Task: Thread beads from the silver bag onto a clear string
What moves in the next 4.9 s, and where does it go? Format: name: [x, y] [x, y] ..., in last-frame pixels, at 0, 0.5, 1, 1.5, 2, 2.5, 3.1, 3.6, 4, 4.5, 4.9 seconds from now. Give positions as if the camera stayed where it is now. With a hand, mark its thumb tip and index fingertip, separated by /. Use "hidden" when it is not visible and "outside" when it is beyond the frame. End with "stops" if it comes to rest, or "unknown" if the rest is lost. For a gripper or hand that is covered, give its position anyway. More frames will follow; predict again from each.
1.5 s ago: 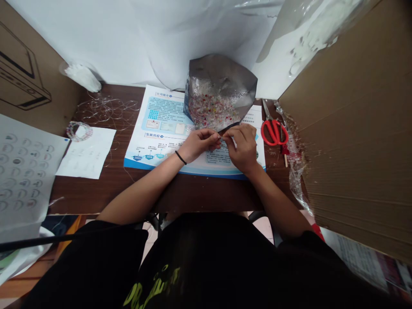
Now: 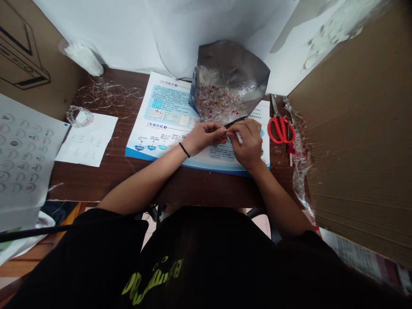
left hand: [227, 129]/[226, 134] [227, 130]/[227, 134] [228, 133]/[227, 139] [228, 136]/[226, 142] [228, 134]/[226, 137] [229, 137]/[226, 137] stops
right hand: [229, 132]/[227, 132] [231, 130]/[231, 132] [232, 129]/[231, 131] [231, 130]/[230, 133] [238, 128]/[236, 131] [235, 132]/[231, 134] [236, 132]/[232, 134] [235, 132]/[232, 136] stops

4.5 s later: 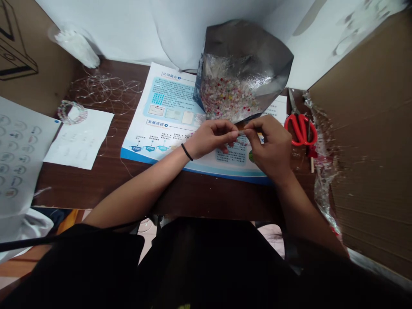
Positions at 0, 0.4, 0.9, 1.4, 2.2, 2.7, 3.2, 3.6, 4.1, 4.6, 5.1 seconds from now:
clear string with beads: [241, 132] [241, 134] [242, 135] [241, 136] [239, 136] [237, 134] [219, 132] [241, 131] [254, 118] [263, 118] [271, 118]
left hand: [242, 136]/[238, 137] [242, 138]/[239, 136] [243, 138]/[238, 134] [243, 139]/[239, 135] [243, 140]/[238, 138] [241, 134]/[233, 140] [201, 87]/[202, 102] [244, 129]/[232, 137] [242, 114]/[239, 117] [247, 101]/[246, 105] [246, 98]/[242, 100]
right hand: [248, 128]/[244, 132] [246, 130]/[244, 135] [244, 130]/[243, 138] [243, 130]/[241, 138] [239, 133]/[240, 136] [239, 136]/[235, 133] [233, 143]/[229, 141] [240, 139]/[239, 119] [258, 122]/[254, 125] unknown

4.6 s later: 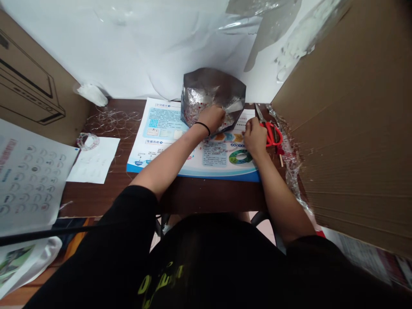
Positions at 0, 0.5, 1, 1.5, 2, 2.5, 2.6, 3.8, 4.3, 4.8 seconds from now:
clear string with beads: [233, 130] [240, 130] [212, 141] [216, 143] [215, 143] [214, 143] [214, 143] [211, 145] [204, 143] [209, 141]
left hand: [222, 118]/[223, 121] [219, 117]/[218, 118] [211, 141]/[211, 138] [212, 141]/[212, 140] [212, 143]/[212, 140] [213, 142]/[212, 141] [213, 143]/[212, 141] [213, 143]/[210, 146] [189, 121]/[191, 125] [200, 130]/[200, 134]

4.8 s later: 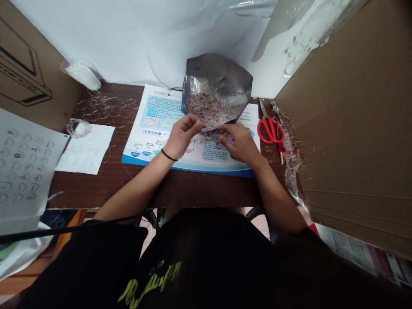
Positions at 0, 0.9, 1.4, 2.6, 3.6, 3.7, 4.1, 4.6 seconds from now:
clear string with beads: [211, 134] [230, 125] [225, 128] [217, 136] stops
left hand: [203, 122]/[202, 126] [223, 121]/[224, 123] [223, 115]/[224, 116] [213, 135]/[213, 134] [214, 137]/[214, 134] stops
right hand: [219, 139]/[219, 133] [233, 124]/[231, 124] [229, 127]/[227, 126] [219, 134]/[220, 137] stops

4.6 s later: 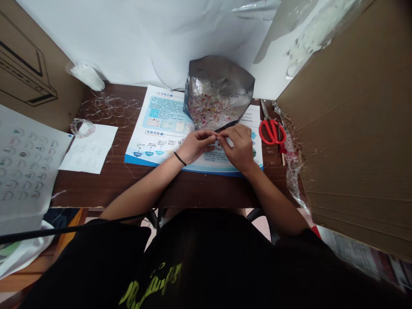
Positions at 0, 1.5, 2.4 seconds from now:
clear string with beads: [217, 136] [227, 124] [232, 123]
left hand: [217, 139]/[216, 136] [223, 120]/[219, 124] [228, 119]/[227, 121]
right hand: [219, 137]/[219, 138] [231, 126]/[230, 122] [234, 123]/[233, 125]

